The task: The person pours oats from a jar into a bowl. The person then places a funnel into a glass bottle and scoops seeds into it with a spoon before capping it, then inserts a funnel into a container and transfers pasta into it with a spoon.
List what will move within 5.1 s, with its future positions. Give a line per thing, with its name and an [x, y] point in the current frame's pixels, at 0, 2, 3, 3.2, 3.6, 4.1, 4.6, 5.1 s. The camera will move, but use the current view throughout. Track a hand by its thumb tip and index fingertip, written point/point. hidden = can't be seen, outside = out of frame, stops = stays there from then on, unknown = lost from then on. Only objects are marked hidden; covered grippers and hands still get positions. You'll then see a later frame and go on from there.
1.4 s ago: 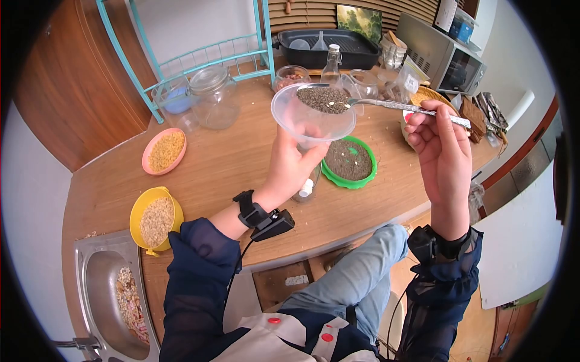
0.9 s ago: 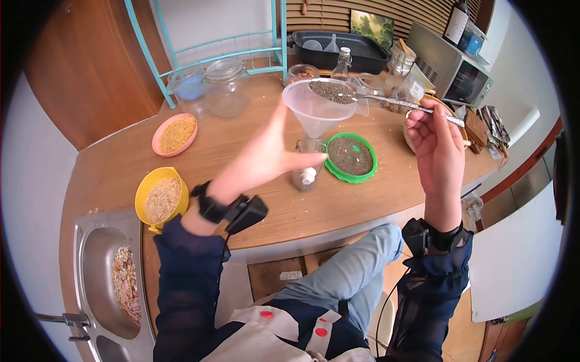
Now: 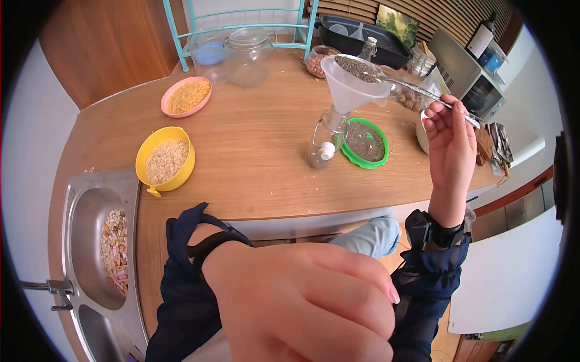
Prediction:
metal spoon: [408, 86] hidden [405, 92] [405, 93] [405, 95] [405, 98] [427, 103] [391, 147]
left hand: outside [353, 115]/[351, 92] stops

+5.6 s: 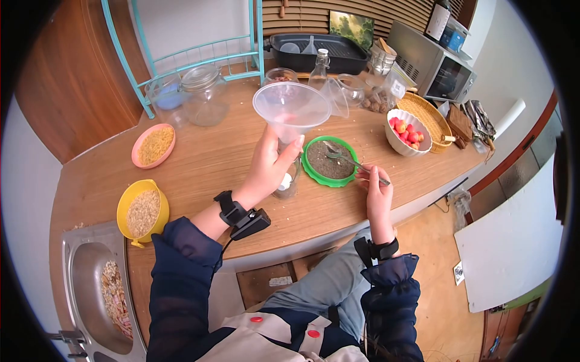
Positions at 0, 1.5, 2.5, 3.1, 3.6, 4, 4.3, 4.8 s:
metal spoon: [355, 164] [355, 169] [372, 170] [379, 156] [384, 83] [358, 101] stops
right hand: [374, 168]/[364, 166] [379, 170]/[369, 170] [401, 176]/[389, 175] [414, 159]/[401, 158] [442, 93]/[423, 89] [420, 101]/[396, 100] stops

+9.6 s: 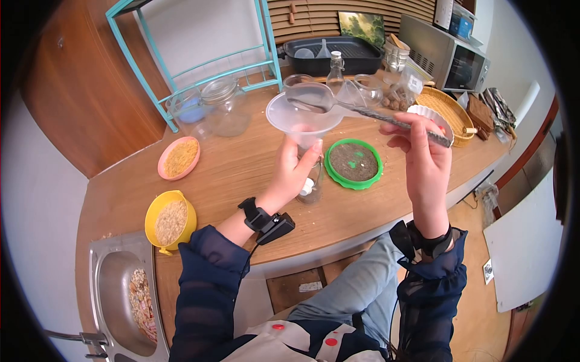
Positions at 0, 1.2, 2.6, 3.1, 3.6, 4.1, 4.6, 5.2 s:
metal spoon: [367, 111] [362, 172] [386, 178] [390, 164] [378, 169] [373, 172] [375, 172] [383, 168]
right hand: [419, 122]/[397, 115] [382, 188]/[380, 181] [407, 187]/[402, 184] [410, 173]/[402, 168] [400, 174]/[391, 171] [391, 179]/[385, 176] [396, 176]/[387, 174] [410, 174]/[400, 172]

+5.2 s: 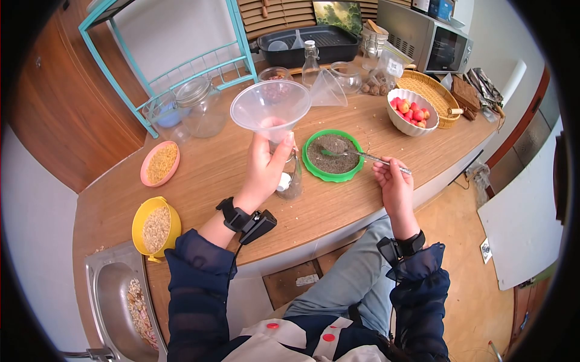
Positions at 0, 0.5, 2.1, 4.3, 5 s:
metal spoon: [365, 156] [372, 154] [345, 90] hidden hidden
right hand: [395, 160]/[383, 159] [403, 155]/[391, 154] [407, 91]/[381, 87] unknown

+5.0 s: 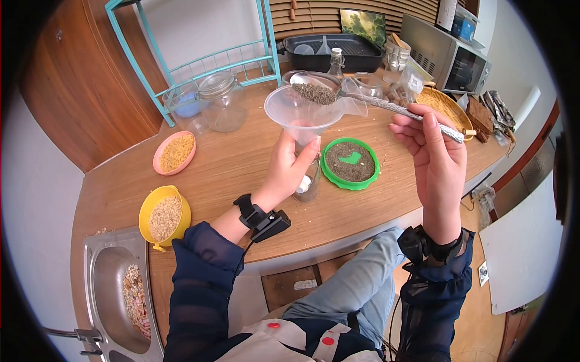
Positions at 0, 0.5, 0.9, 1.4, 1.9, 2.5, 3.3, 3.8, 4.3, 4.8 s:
metal spoon: hidden [375, 103] [373, 104] [372, 105] [408, 140] [367, 162] [383, 175] [373, 178] [383, 162] [378, 175]

